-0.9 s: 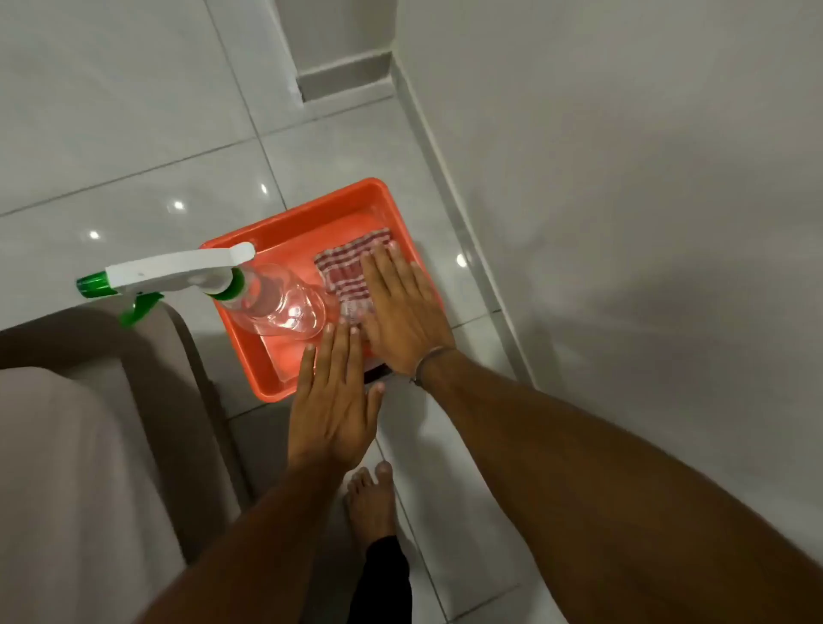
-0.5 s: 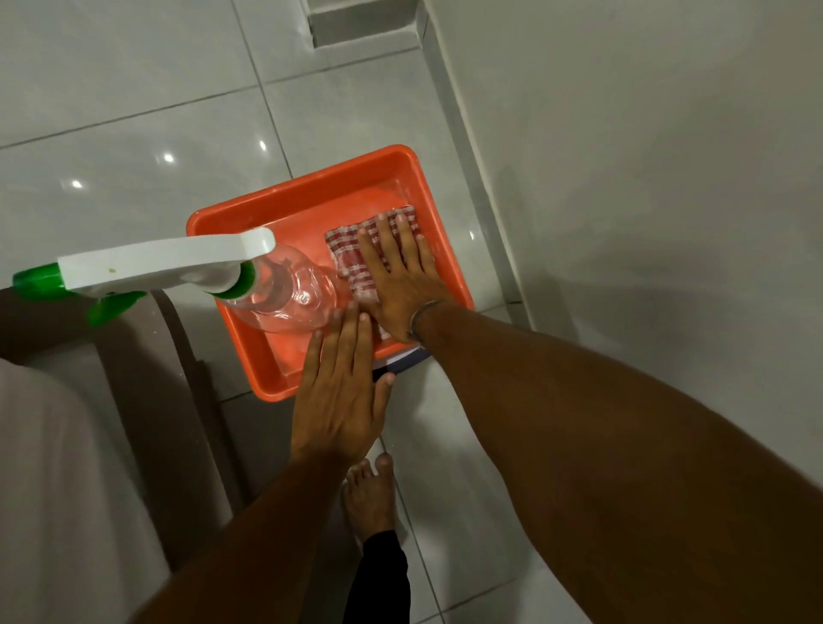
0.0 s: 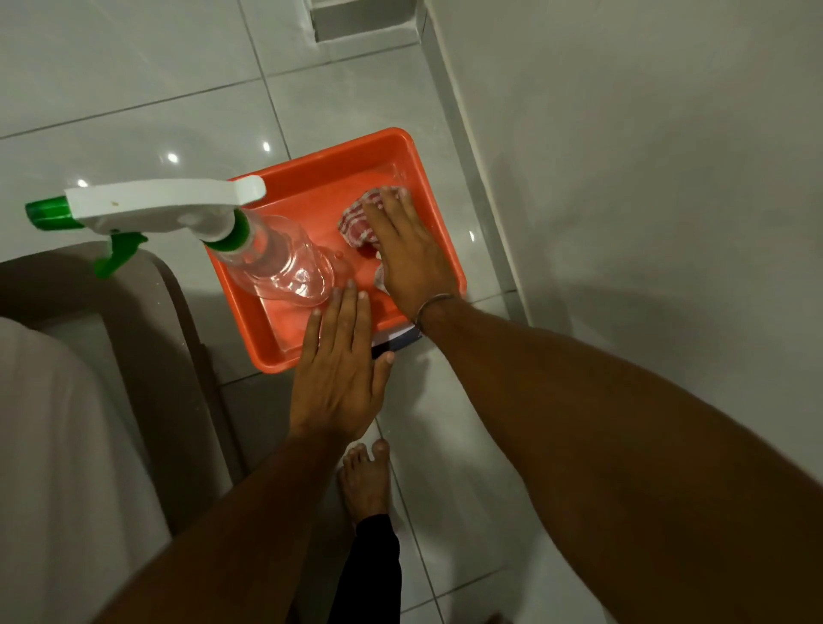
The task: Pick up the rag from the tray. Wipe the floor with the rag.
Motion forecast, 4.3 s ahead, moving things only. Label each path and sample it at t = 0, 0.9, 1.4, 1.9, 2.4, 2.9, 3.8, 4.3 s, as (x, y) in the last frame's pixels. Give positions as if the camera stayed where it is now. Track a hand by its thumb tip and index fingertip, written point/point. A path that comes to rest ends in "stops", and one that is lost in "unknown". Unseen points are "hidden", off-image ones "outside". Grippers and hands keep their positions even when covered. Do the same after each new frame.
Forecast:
red and white checkered rag: (381, 234) (514, 454) (494, 443) (493, 443) (509, 400) (526, 446) (541, 493) (536, 477)
left hand: (383, 350)/(356, 297) (502, 515)/(472, 473) (475, 468)/(454, 436) stops
right hand: (366, 262)/(373, 201) (516, 471)/(522, 433) (477, 456)/(487, 425) (478, 454)/(483, 424) (498, 406)/(502, 378) (515, 454)/(522, 424) (523, 500)/(533, 462) (519, 499)/(532, 456)

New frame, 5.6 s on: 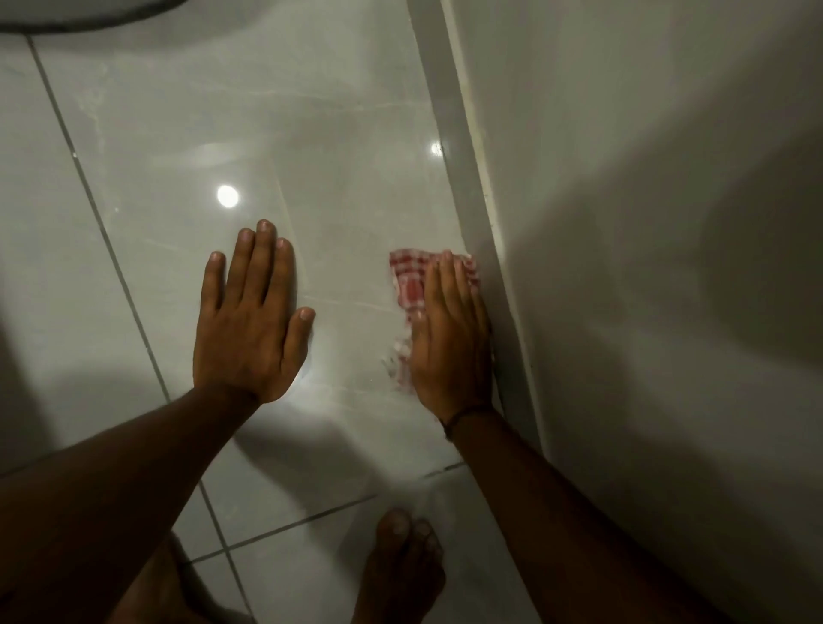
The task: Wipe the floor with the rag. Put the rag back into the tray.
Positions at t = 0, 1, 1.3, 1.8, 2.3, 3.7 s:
red and white checkered rag: (432, 311) (455, 403) (442, 353) (456, 399) (489, 382) hidden
left hand: (300, 306)/(270, 239) (298, 305)/(270, 240) (299, 305)/(271, 239) (300, 302)/(271, 239) (139, 299)/(57, 144) unknown
right hand: (412, 331)/(443, 280) (430, 422)/(453, 371) (414, 359)/(437, 310) (460, 411)/(461, 364) (495, 405)/(511, 316) unknown

